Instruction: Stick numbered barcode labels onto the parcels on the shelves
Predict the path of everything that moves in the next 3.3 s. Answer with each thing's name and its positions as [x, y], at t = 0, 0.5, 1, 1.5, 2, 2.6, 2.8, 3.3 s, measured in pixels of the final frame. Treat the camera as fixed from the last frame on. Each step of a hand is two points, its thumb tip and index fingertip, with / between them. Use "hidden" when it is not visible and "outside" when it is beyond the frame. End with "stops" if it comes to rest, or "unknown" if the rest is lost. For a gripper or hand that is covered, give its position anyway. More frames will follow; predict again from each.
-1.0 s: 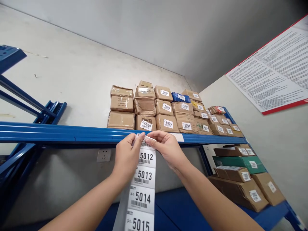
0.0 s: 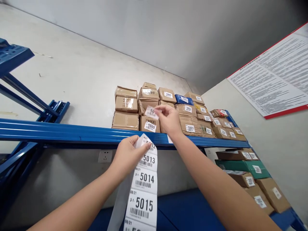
strip of numbered barcode labels: [143, 185] [130, 190] [131, 184] [133, 181] [134, 178] [130, 168] [133, 168] [134, 170]
barcode label 5011: [152, 113] [152, 104] stops
barcode label 5012: [147, 144] [138, 155] [134, 139] [142, 139] [141, 132] [153, 93] stops
barcode label 5013: [147, 161] [136, 174] [133, 157] [139, 156] [143, 146] [139, 141] [139, 138] [139, 132]
barcode label 5014: [144, 180] [130, 196] [132, 175] [135, 172] [138, 162] [135, 156] [136, 153] [137, 146]
barcode label 5015: [141, 206] [124, 220] [131, 198] [131, 192] [134, 182] [130, 171] [133, 169] [135, 161]
barcode label 5016: hidden hidden [131, 223] [128, 216] [131, 204] [125, 190] [129, 188] [133, 180]
left hand: [151, 142]/[145, 147] [141, 153]/[134, 161] [134, 139]/[135, 141] [143, 135]/[141, 138] [146, 134]/[140, 141] [141, 135]/[128, 145] [140, 132]/[132, 142] [138, 124]/[134, 137]
right hand: [153, 110]/[153, 110] [153, 104]/[153, 94] [133, 142]/[132, 138] [141, 138]/[145, 136] [145, 129]/[147, 130] [155, 94]/[155, 91] [158, 92]/[157, 84] [137, 127]/[134, 123]

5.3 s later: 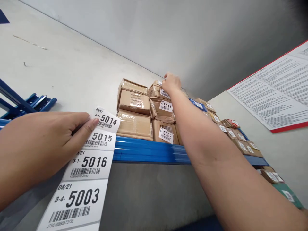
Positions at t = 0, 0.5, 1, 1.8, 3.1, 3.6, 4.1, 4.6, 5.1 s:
strip of numbered barcode labels: hidden [90, 170] [89, 178] hidden hidden hidden outside outside hidden
barcode label 5014: hidden [109, 121] [108, 122] [110, 159] [134, 128] [137, 127] stops
barcode label 5015: hidden [103, 141] [103, 140] [101, 195] [113, 166] [128, 141] [127, 105] [137, 99] [137, 102]
barcode label 5016: hidden [92, 167] [94, 165] outside [98, 212] [121, 169] [130, 122] [117, 122] [124, 115]
barcode label 5003: hidden [80, 203] [81, 202] hidden outside [107, 214] [133, 144] [113, 147] [112, 143]

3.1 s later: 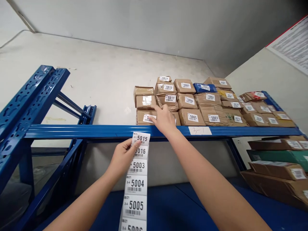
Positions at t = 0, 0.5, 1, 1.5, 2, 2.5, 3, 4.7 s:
strip of numbered barcode labels: [137, 182] [140, 173] [155, 162] [139, 163] [129, 163] [130, 159] [120, 156] [117, 156]
barcode label 5015: [141, 139] [146, 128] [142, 108] [147, 101] stops
barcode label 5016: [140, 153] [144, 139] [145, 118] [139, 119] [141, 116] [144, 86] [146, 87] hidden
flat brown cardboard parcel: [144, 90] [144, 90] [144, 90] [144, 90] [144, 90] [144, 90] [144, 90] [178, 144]
barcode label 5003: [138, 167] [143, 153] [148, 128] [139, 131] [138, 129] [132, 120] [128, 118] [128, 120]
left hand: [142, 141]/[142, 148] [147, 128]/[146, 128] [150, 120]/[147, 121] [142, 122]/[141, 124] [138, 113]/[135, 122] [131, 120]/[119, 123] [126, 118]/[116, 123] [125, 120]/[118, 126]
right hand: [151, 116]/[152, 110] [148, 128]/[148, 126] [146, 104]/[146, 105] [145, 103]/[148, 100] [137, 118]/[141, 116] [147, 87]/[147, 88] [148, 89]/[150, 81] [172, 164]/[180, 168]

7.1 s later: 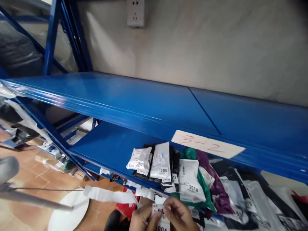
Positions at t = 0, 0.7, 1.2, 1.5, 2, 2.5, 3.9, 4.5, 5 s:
strip of numbered barcode labels: [161, 220] [127, 215] outside outside outside outside hidden hidden [152, 214]
barcode label 5003: [161, 210] [128, 205] [166, 230] outside outside hidden hidden hidden [154, 208]
white plastic mailer bag: hidden hidden hidden [146, 193] [146, 193] [146, 193] [145, 184] [146, 184] [148, 183]
right hand: [162, 204]/[162, 203] [128, 208]/[127, 203] unknown

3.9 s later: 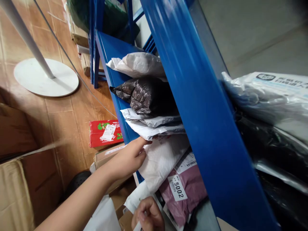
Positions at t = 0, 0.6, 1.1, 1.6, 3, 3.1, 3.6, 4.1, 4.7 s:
strip of numbered barcode labels: hidden hidden [129, 218] [143, 195] [147, 186] [146, 183] [139, 191] [114, 204] [132, 166]
barcode label 5003: hidden hidden [145, 217] [151, 171] [153, 167] [152, 168] [147, 175] [152, 169] hidden
white plastic mailer bag: [161, 157] [162, 158] [161, 159] [158, 150] [149, 155] [149, 155] [149, 155] [149, 155] hidden
left hand: [141, 153]/[156, 141] [142, 151]/[156, 138] [145, 150]/[150, 144] [148, 150]/[150, 147] [150, 169]/[152, 175] [152, 167]/[152, 174] [143, 178]/[136, 187] [120, 193]/[119, 198] [138, 145]/[139, 146]

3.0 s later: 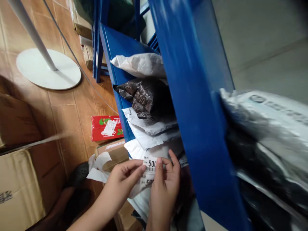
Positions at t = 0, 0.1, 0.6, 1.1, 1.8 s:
strip of numbered barcode labels: [144, 181] [143, 178] [137, 185] [115, 194] [132, 163]
barcode label 5003: [151, 164] [150, 166] [145, 171] [149, 165] hidden
left hand: [148, 167]/[150, 172] [149, 165]/[150, 171] [141, 174]/[134, 181] [120, 186]/[119, 189] [138, 145]/[139, 145]
right hand: [160, 157]/[165, 152] [161, 162]/[157, 161] [150, 171]/[149, 166] [153, 162]/[155, 160] [151, 147]/[141, 140]

